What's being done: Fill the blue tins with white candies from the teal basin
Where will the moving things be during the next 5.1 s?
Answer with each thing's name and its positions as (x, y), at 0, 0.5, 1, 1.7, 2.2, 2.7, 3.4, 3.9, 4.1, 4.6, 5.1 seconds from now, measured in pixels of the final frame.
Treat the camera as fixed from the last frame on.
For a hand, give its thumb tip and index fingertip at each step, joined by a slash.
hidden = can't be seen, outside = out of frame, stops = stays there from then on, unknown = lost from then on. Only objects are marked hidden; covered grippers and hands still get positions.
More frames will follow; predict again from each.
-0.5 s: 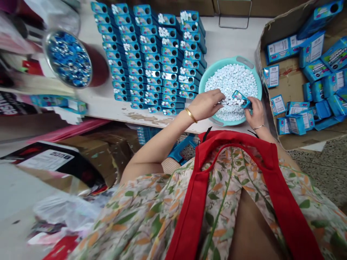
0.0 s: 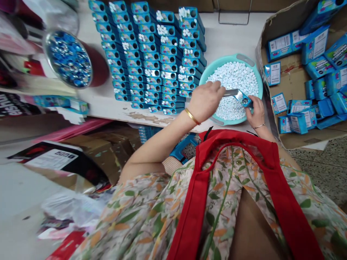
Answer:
small metal scoop: (230, 92) (235, 101) (227, 102) (236, 105) (180, 104) (187, 97) (227, 107) (233, 101) (231, 101) (224, 100) (228, 101)
blue candy tin: (243, 98) (255, 95) (242, 99) (236, 114) (189, 111) (188, 101) stops
blue candy tin: hidden hidden hidden hidden hidden hidden (265, 134) (265, 130) (265, 128) (252, 103) (237, 103)
left hand: (221, 98)/(223, 96) (233, 104)/(237, 101) (221, 105)/(224, 102) (224, 114)/(229, 102) (182, 114)/(177, 110) (189, 106)/(185, 100) (225, 108)/(228, 107) (233, 103)/(234, 97) (231, 104)/(231, 99) (221, 106)/(222, 99) (224, 107)/(225, 103)
right hand: (245, 106)/(245, 97) (254, 105)/(260, 95) (245, 107)/(245, 97) (232, 115)/(231, 108) (316, 118)/(318, 115) (320, 116)/(327, 111) (266, 130)/(265, 132) unknown

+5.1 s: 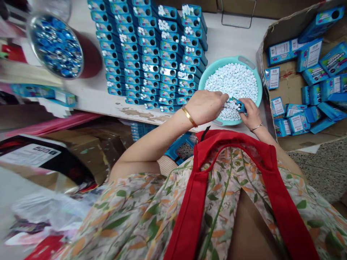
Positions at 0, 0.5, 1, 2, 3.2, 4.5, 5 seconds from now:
small metal scoop: (228, 102) (228, 101) (233, 97) (224, 92) (233, 99) (234, 101) (230, 100)
blue candy tin: (236, 105) (239, 104) (244, 109) (240, 102) (237, 102) (237, 105) (243, 106)
left hand: (224, 107)/(225, 104) (218, 102)/(218, 100) (232, 100)/(235, 97) (215, 99)/(220, 93) (227, 106)/(231, 102) (229, 108)/(230, 107) (226, 103)/(229, 102)
right hand: (240, 112)/(235, 100) (241, 111)/(237, 99) (243, 115)/(246, 106) (240, 109)/(240, 99) (239, 108)/(238, 99) (238, 111)/(237, 101) (242, 112)/(244, 102)

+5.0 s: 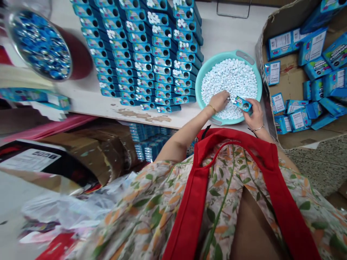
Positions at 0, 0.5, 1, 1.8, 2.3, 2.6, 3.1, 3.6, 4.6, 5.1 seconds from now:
small metal scoop: (229, 97) (220, 96) (227, 103) (185, 109) (187, 100) (197, 99) (226, 85) (228, 105) (219, 90) (222, 93)
blue candy tin: (242, 104) (240, 105) (235, 105) (191, 114) (183, 104) (180, 103) stops
blue candy tin: (297, 105) (297, 105) (297, 105) (297, 105) (292, 104) (290, 103) (316, 96) (256, 118) (244, 99) (247, 101)
left hand: (225, 101)/(228, 99) (217, 101)/(219, 96) (220, 107)/(222, 109) (186, 118)/(184, 111) (183, 108)/(181, 100) (193, 107)/(191, 99) (219, 90)/(224, 88) (227, 106)/(230, 98) (214, 93)/(219, 94) (233, 99)/(235, 99)
right hand: (241, 110)/(244, 100) (238, 110)/(240, 101) (235, 110)/(234, 100) (285, 104)/(290, 97) (288, 115)/(286, 103) (282, 104)/(289, 99) (334, 81)/(327, 76) (252, 117)/(259, 111) (244, 106)/(252, 93) (250, 103)/(263, 94)

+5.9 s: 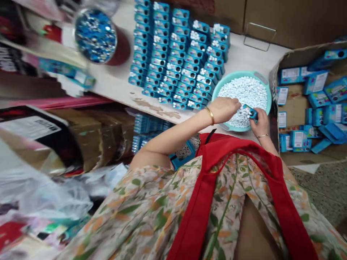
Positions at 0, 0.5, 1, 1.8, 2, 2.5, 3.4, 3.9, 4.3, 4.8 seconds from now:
small metal scoop: (241, 108) (245, 107) (241, 110) (248, 109) (241, 102) (239, 111) (242, 103) (244, 112) (236, 110) (249, 111)
blue candy tin: (250, 112) (250, 111) (265, 112) (249, 112) (251, 111) (263, 110) (252, 113) (263, 111) (257, 111) (249, 113)
left hand: (234, 111)/(237, 110) (235, 104)/(237, 105) (239, 112)/(243, 110) (241, 110)/(242, 111) (232, 104)/(233, 104) (237, 115)/(241, 111) (232, 103)/(233, 104) (240, 116)/(244, 114) (230, 112)/(234, 108) (241, 111)/(241, 112)
right hand: (250, 118)/(251, 109) (249, 117)/(250, 108) (259, 117)/(268, 109) (248, 117)/(249, 108) (250, 116)/(253, 108) (258, 115)/(266, 107) (250, 118)/(252, 108) (257, 115)/(266, 109) (254, 115)/(258, 107) (247, 118)/(248, 109)

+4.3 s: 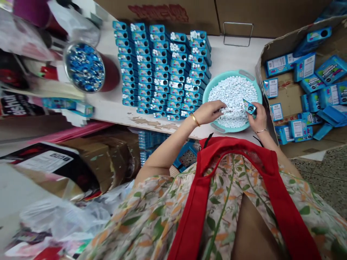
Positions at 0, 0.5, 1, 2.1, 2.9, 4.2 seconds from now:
small metal scoop: (227, 110) (239, 110) (232, 112) (210, 120) (225, 112) (234, 110)
blue candy tin: (249, 108) (242, 112) (229, 121) (190, 119) stops
blue candy tin: (271, 88) (271, 88) (271, 88) (293, 84) (253, 141) (242, 111)
left hand: (222, 113)/(226, 109) (231, 111)/(232, 112) (225, 121)/(225, 115) (205, 125)/(206, 122) (224, 114)/(225, 111) (227, 112)/(229, 112)
right hand: (247, 112)/(250, 103) (241, 116)/(240, 107) (231, 121)/(235, 110) (295, 82)/(295, 74) (261, 146)/(252, 134) (242, 117)/(244, 110)

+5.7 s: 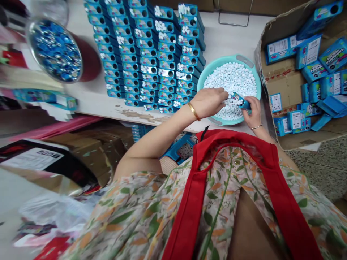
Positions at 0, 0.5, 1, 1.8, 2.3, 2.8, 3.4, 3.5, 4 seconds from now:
small metal scoop: (230, 100) (221, 88) (231, 103) (234, 100) (233, 103) (226, 101) (224, 90) (218, 94) (230, 102)
blue candy tin: (241, 101) (246, 101) (256, 99) (240, 101) (253, 96) (243, 99) (243, 99) (247, 97) (256, 95)
left hand: (224, 104)/(226, 101) (215, 91)/(217, 89) (229, 105)/(232, 101) (228, 101)/(228, 102) (232, 107)/(234, 104) (221, 105)/(223, 99) (220, 95)/(219, 93) (215, 96)/(216, 95) (225, 105)/(229, 101)
right hand: (241, 108)/(241, 100) (247, 108)/(249, 99) (253, 108)/(261, 99) (241, 108)/(241, 100) (250, 104)/(257, 95) (244, 105)/(245, 98) (244, 105)/(246, 98) (247, 105)/(250, 96) (252, 103)/(258, 94)

